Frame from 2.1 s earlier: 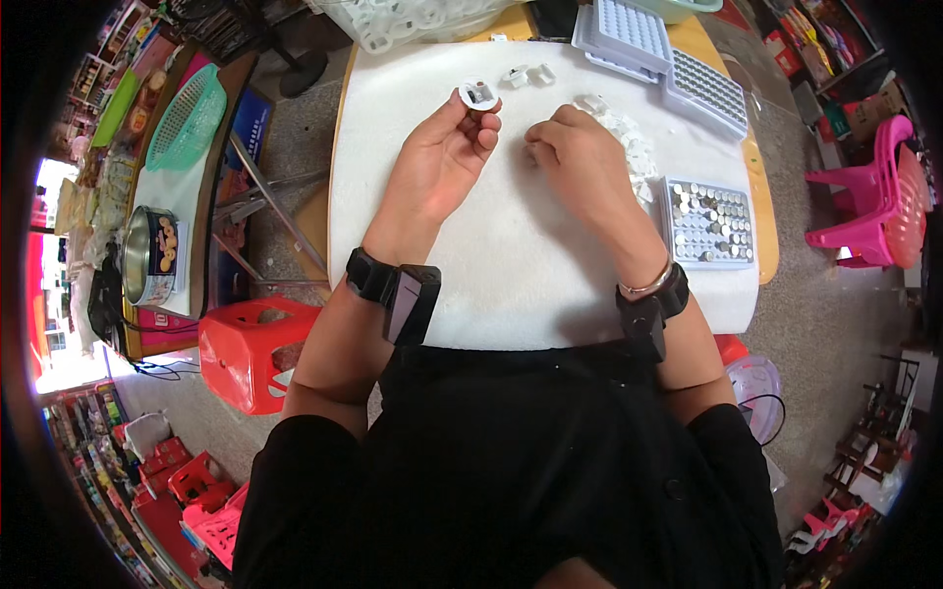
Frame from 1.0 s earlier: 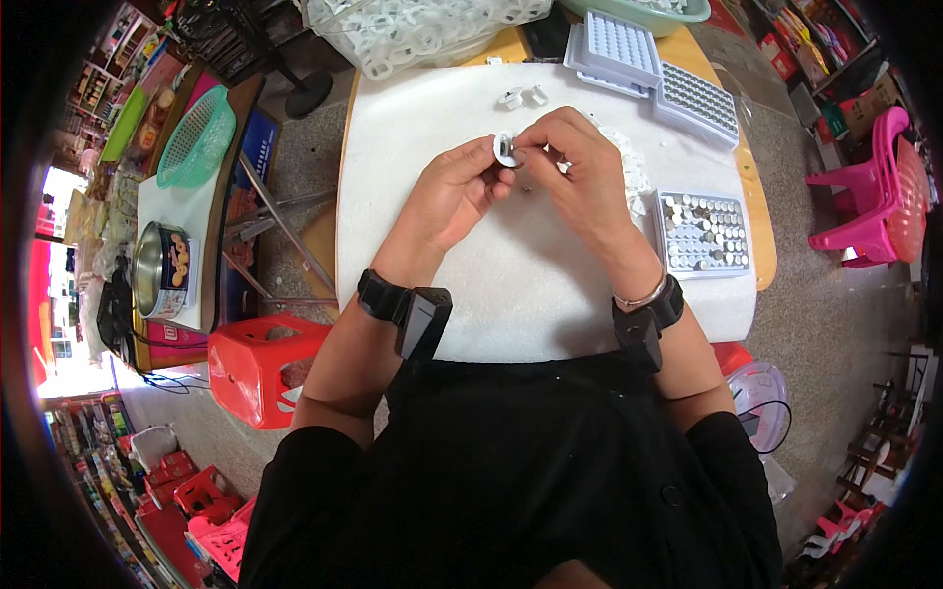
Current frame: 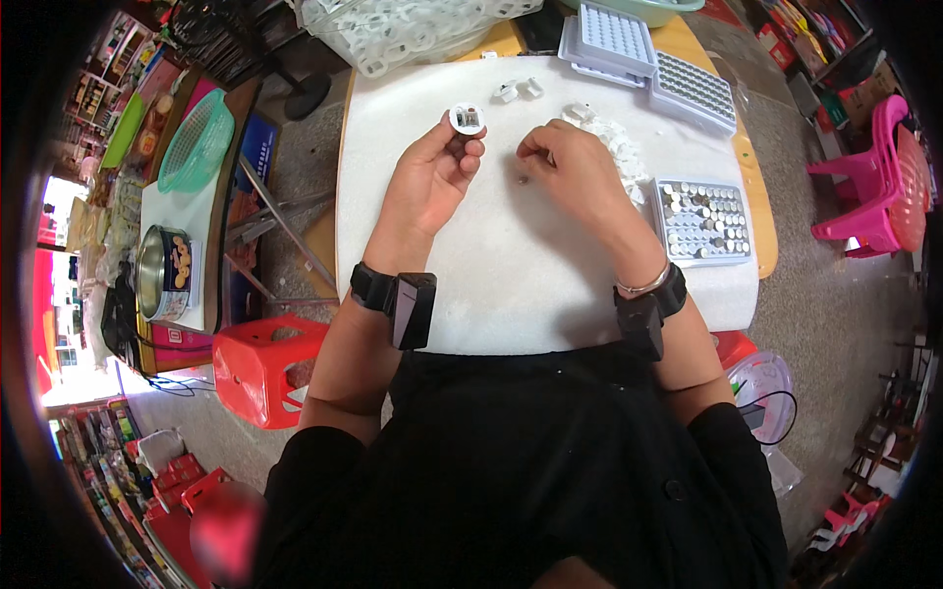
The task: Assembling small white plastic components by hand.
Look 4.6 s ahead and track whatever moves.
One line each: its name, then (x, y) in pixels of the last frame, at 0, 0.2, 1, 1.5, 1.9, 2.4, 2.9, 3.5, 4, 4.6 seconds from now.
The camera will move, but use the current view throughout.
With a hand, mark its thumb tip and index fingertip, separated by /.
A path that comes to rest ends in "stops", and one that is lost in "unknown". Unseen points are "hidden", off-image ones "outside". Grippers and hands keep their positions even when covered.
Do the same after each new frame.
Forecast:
round white plastic LED housing: (467, 118) (472, 121) (495, 133) (504, 144) (506, 147) (508, 141) (506, 143) (506, 144) (503, 134) (506, 148)
silver button cell battery: (523, 180) (517, 181) (523, 127) (510, 141) (509, 148) hidden hidden hidden hidden hidden
left hand: (445, 117)/(470, 118) (450, 119)/(473, 119) (473, 130)/(495, 129) (489, 138)/(513, 139) (490, 141)/(516, 142) (489, 135)/(516, 137) (486, 131)/(505, 138) (491, 136)/(513, 138) (482, 131)/(504, 129) (487, 131)/(512, 131)
right hand: (535, 156)/(532, 152) (532, 172)/(527, 176) (533, 138)/(534, 131) (524, 143)/(525, 135) (520, 144)/(524, 133) (518, 141)/(512, 131) (518, 150)/(511, 123) (521, 151)/(519, 128) (519, 145)/(521, 117) (519, 140)/(515, 126)

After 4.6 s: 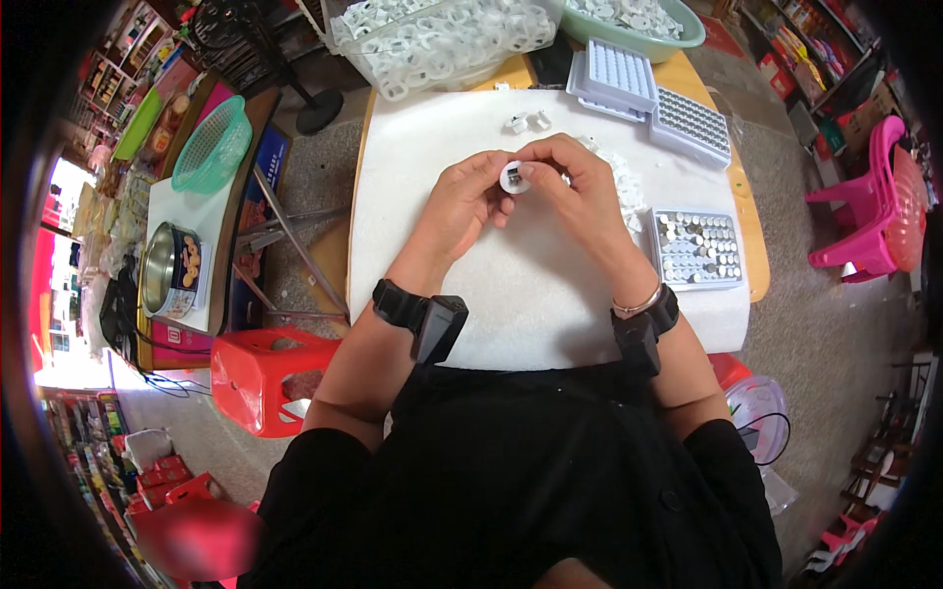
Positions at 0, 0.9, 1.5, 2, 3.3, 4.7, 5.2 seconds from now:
round white plastic LED housing: (514, 177) (499, 143) (478, 134) (485, 137) (530, 175) (540, 186) (539, 180)
left hand: (498, 160)/(520, 161) (474, 145)/(499, 143) (458, 136)/(480, 137) (463, 138)/(486, 140) (509, 172)/(530, 160) (521, 185)/(539, 174) (525, 180)/(533, 170)
right hand: (528, 170)/(524, 156) (566, 195)/(553, 179) (526, 202)/(519, 191) (541, 241)/(528, 231) (557, 191)/(554, 181) (562, 201)/(561, 180) (555, 193)/(556, 172)

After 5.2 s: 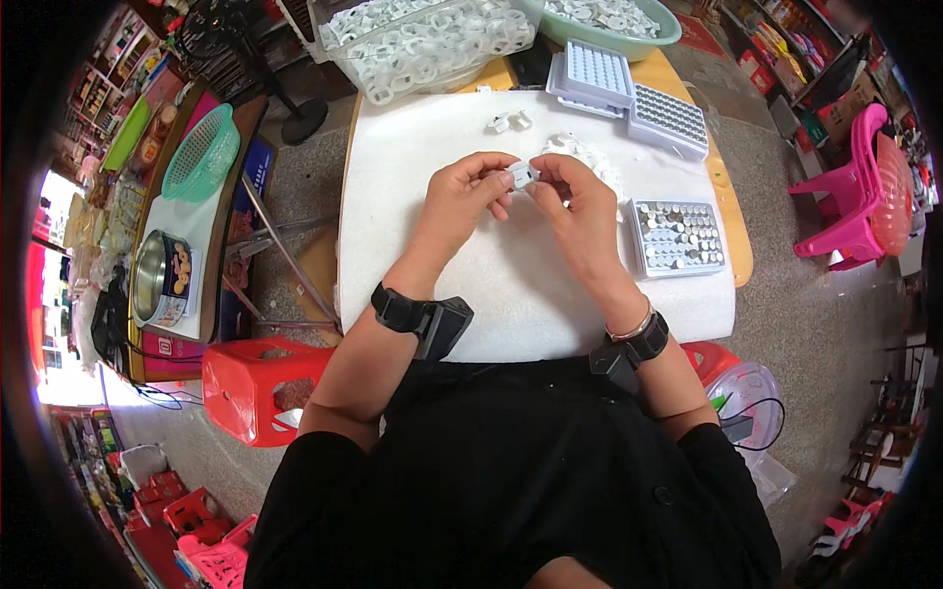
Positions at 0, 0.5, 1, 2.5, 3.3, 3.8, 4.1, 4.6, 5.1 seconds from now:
left hand: (508, 175)/(516, 166) (505, 172)/(519, 157) (506, 176)/(522, 162) (510, 177)/(518, 165) (522, 189)/(527, 175) (518, 194)/(523, 178) (520, 194)/(525, 175) (517, 194)/(524, 176) (514, 178)/(528, 163)
right hand: (538, 187)/(539, 167) (541, 185)/(539, 168) (545, 197)/(539, 183) (542, 189)/(543, 174) (542, 192)/(540, 189) (540, 195)/(540, 194) (540, 194)/(540, 191) (537, 193)/(540, 192) (546, 187)/(542, 175)

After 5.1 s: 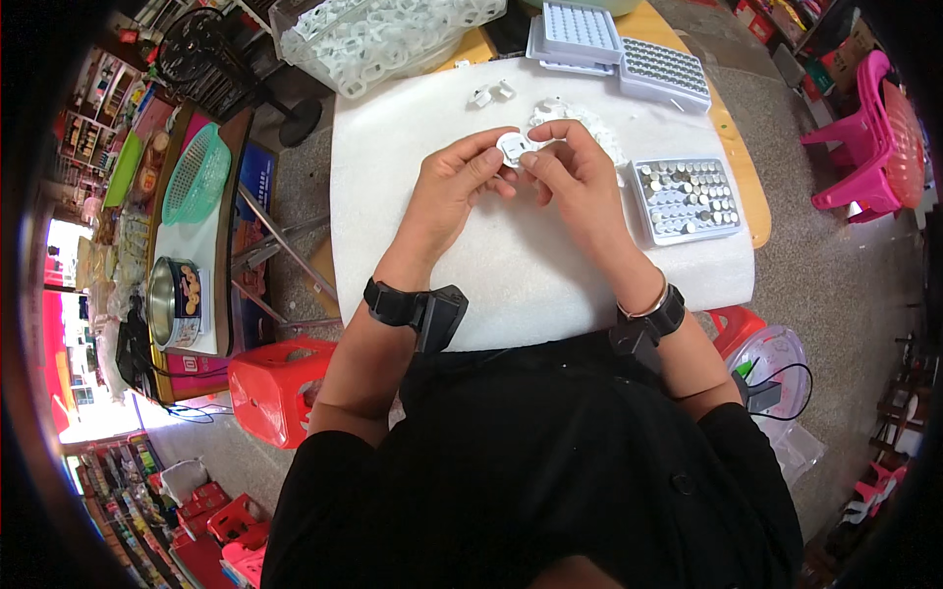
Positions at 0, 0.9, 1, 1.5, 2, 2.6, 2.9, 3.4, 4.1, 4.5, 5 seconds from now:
left hand: (499, 152)/(514, 135) (496, 156)/(512, 139) (495, 156)/(511, 139) (502, 158)/(504, 140) (508, 162)/(512, 137) (503, 168)/(508, 149) (505, 168)/(516, 146) (508, 173)/(514, 153) (508, 149)/(513, 146) (501, 159)/(518, 160) (486, 144)/(498, 144)
right hand: (534, 157)/(529, 145) (533, 170)/(535, 159) (536, 168)/(535, 155) (538, 159)/(538, 153) (535, 162)/(537, 154) (531, 167)/(534, 164) (533, 166)/(535, 163) (531, 171)/(535, 159) (529, 162)/(532, 160) (588, 152)/(587, 143) (560, 76)/(558, 66)

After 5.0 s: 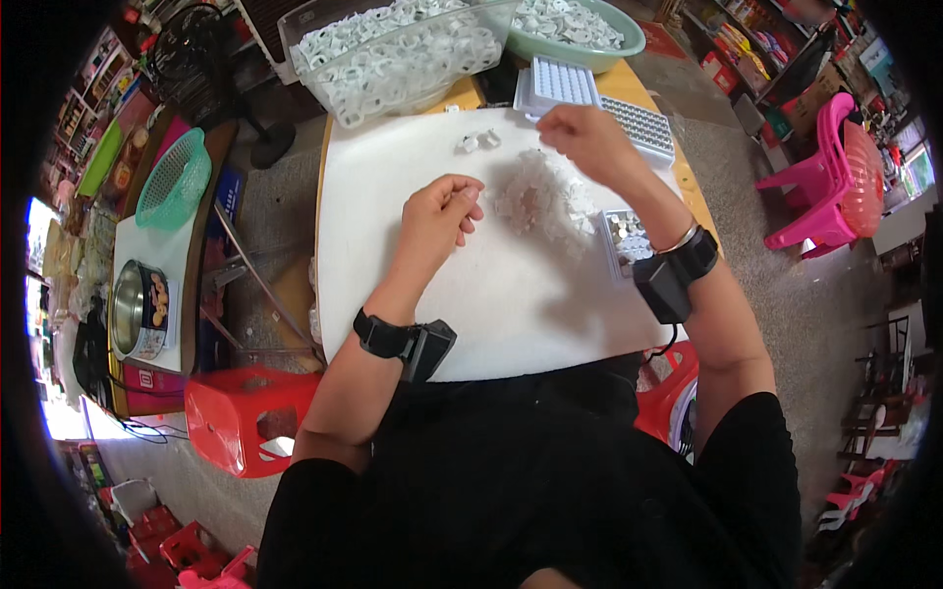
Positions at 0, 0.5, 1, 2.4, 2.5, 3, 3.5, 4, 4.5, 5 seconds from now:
round white plastic LED housing: hidden (487, 186) (505, 208) (482, 218) (477, 210) (491, 207) (490, 194) (488, 190) (499, 201) (502, 208)
silver button cell battery: hidden hidden hidden hidden hidden hidden hidden (526, 254) (532, 223) (511, 210)
left hand: (473, 191)/(482, 191) (470, 179)/(495, 176) (484, 201)/(502, 184) (469, 205)/(491, 202) (463, 200)/(483, 196) (475, 207)/(496, 192) (473, 195)/(491, 186) (469, 191)/(488, 185) (480, 202)/(497, 190) (489, 211)/(502, 196)
right hand: (546, 133)/(544, 124) (511, 193)/(499, 183) (525, 209)/(518, 200) (580, 220)/(577, 202) (652, 223)/(647, 212) (661, 246)/(660, 243) (556, 250)/(547, 237) (542, 259)/(538, 250) (543, 231)/(545, 225) (521, 218)/(526, 210)

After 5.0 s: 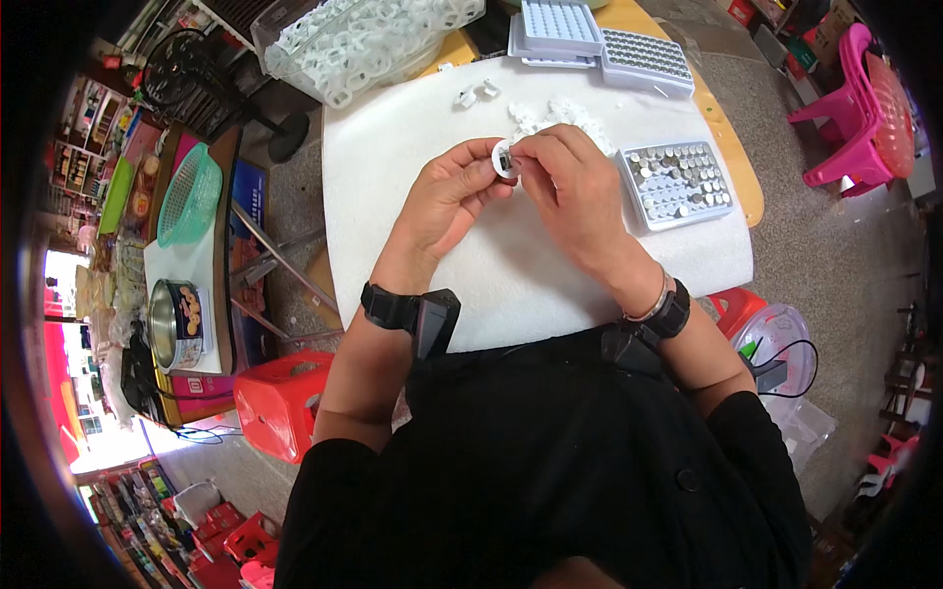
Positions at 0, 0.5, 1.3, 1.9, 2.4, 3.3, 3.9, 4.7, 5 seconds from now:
round white plastic LED housing: (504, 158) (502, 160) (514, 173) (489, 160) (517, 165) (517, 165) (527, 185) stops
silver button cell battery: hidden hidden hidden (677, 203) (593, 172) (521, 164) (530, 187) (526, 186) (525, 181)
left hand: (488, 162)/(504, 145) (486, 162)/(502, 145) (496, 176)/(514, 157) (473, 163)/(492, 145) (499, 169)/(514, 148) (499, 165)/(518, 148) (515, 178)/(529, 147) (511, 187)/(531, 161) (512, 184)/(530, 159)
right hand: (523, 165)/(526, 156) (522, 165)/(524, 155) (522, 172)/(523, 158) (690, 206)/(688, 198) (604, 178)/(603, 168) (537, 170)/(534, 156) (536, 187)/(535, 168) (531, 185)/(531, 173) (529, 181)/(524, 167)

